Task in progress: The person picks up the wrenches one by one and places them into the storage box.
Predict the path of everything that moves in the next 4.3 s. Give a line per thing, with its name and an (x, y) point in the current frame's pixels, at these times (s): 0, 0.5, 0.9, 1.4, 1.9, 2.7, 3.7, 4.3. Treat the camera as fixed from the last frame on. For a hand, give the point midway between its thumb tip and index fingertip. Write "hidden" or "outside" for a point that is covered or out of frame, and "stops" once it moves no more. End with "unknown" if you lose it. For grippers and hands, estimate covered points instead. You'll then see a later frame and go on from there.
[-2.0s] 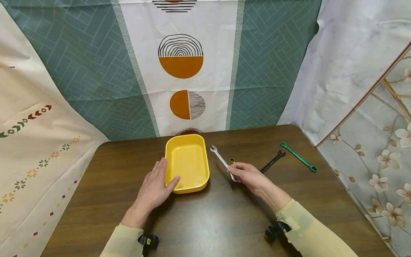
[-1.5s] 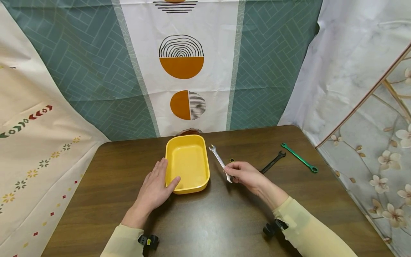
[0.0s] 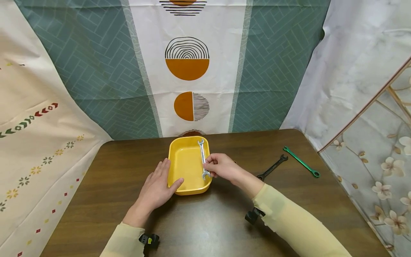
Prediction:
silver open-end wrench: (204, 159) (194, 160) (189, 161) (183, 162) (181, 164) (182, 170) stops
right hand: (202, 167) (194, 169) (188, 170) (182, 172) (182, 174) (184, 178) (181, 179) (180, 179)

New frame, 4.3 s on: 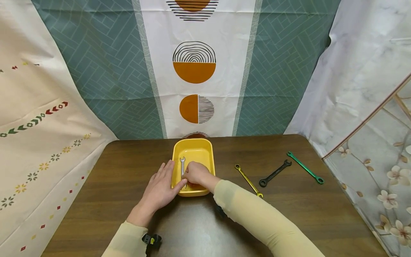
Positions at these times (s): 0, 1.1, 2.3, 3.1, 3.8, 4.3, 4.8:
right hand: (184, 180) (184, 180) (187, 165) (195, 163) (205, 161) (210, 161) (216, 161)

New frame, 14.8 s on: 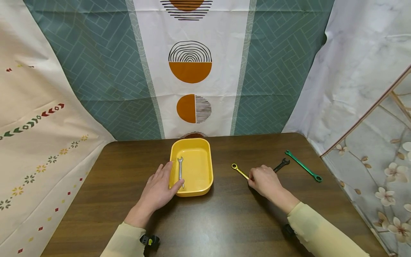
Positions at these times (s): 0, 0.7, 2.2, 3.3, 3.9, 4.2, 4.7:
gold combination wrench: (248, 178) (248, 178) (248, 175) (243, 172) (240, 171) (239, 170) (236, 167)
right hand: (249, 181) (249, 181) (247, 178) (241, 176) (238, 175) (237, 174) (234, 171)

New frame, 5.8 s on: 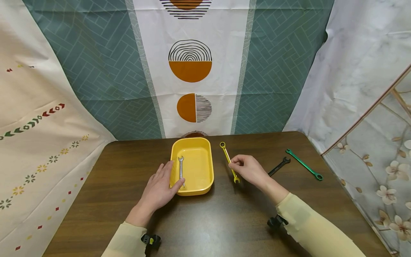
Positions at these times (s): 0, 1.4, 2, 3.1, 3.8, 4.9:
gold combination wrench: (230, 163) (222, 160) (217, 159) (207, 158) (201, 159) (193, 163)
right hand: (228, 166) (220, 163) (214, 163) (205, 162) (200, 163) (192, 166)

